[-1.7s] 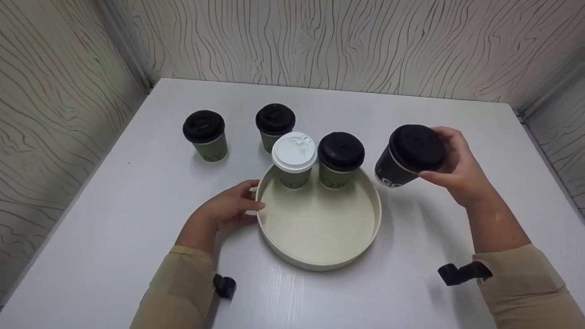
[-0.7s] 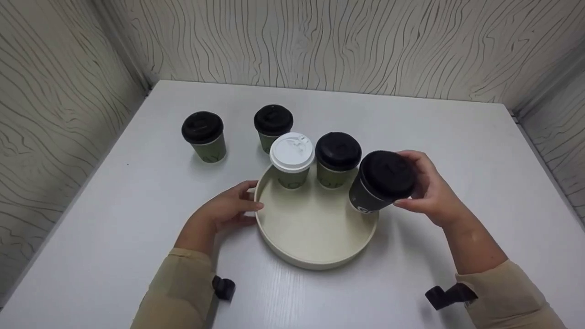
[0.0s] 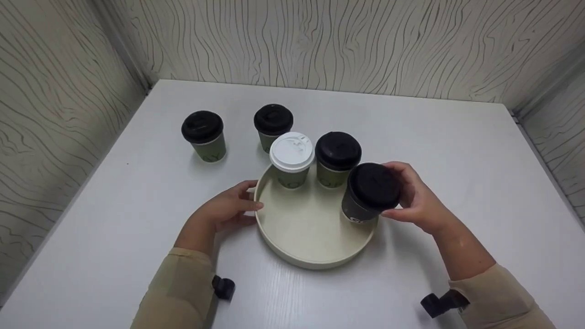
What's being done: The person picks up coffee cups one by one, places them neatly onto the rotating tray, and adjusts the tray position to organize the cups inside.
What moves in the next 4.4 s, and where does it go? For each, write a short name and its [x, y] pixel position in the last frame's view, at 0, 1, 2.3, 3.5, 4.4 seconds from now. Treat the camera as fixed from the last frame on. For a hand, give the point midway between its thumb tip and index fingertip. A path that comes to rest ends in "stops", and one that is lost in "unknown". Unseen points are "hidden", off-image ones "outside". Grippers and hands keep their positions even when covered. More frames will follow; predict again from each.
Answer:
right hand: [389, 199] [381, 201] [379, 199] [404, 177] [406, 174]

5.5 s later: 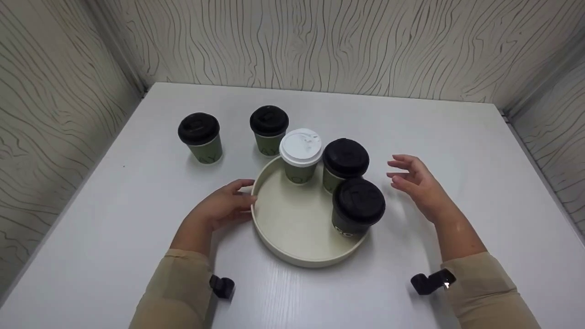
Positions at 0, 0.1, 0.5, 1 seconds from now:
large black coffee cup: [357, 207] [357, 207] [354, 212] [351, 216]
left hand: [264, 198] [264, 197] [264, 192] [265, 186]

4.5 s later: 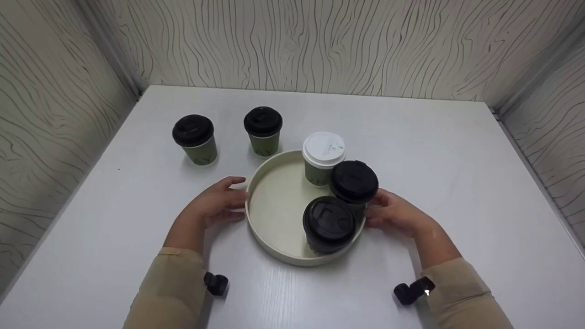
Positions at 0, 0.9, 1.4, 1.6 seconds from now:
left hand: [255, 195] [242, 185] [245, 169] [247, 161]

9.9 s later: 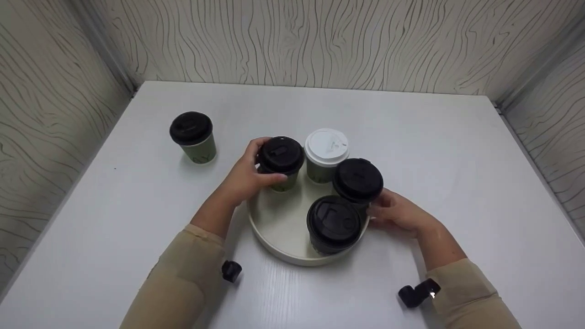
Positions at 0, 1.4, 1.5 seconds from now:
left hand: [286, 165] [274, 156] [270, 155]

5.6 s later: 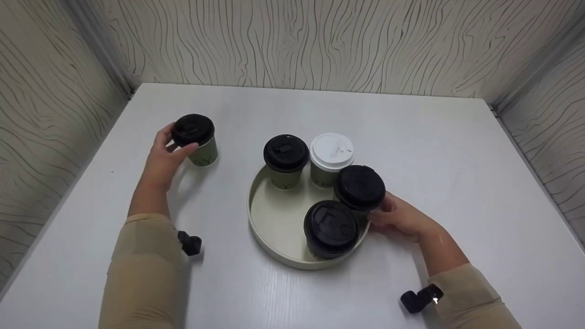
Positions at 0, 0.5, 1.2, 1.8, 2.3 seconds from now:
green cup with black lid: [197, 140] [203, 141] [205, 143] [211, 147] [213, 153]
left hand: [194, 140] [205, 142] [208, 145] [215, 150] [216, 154]

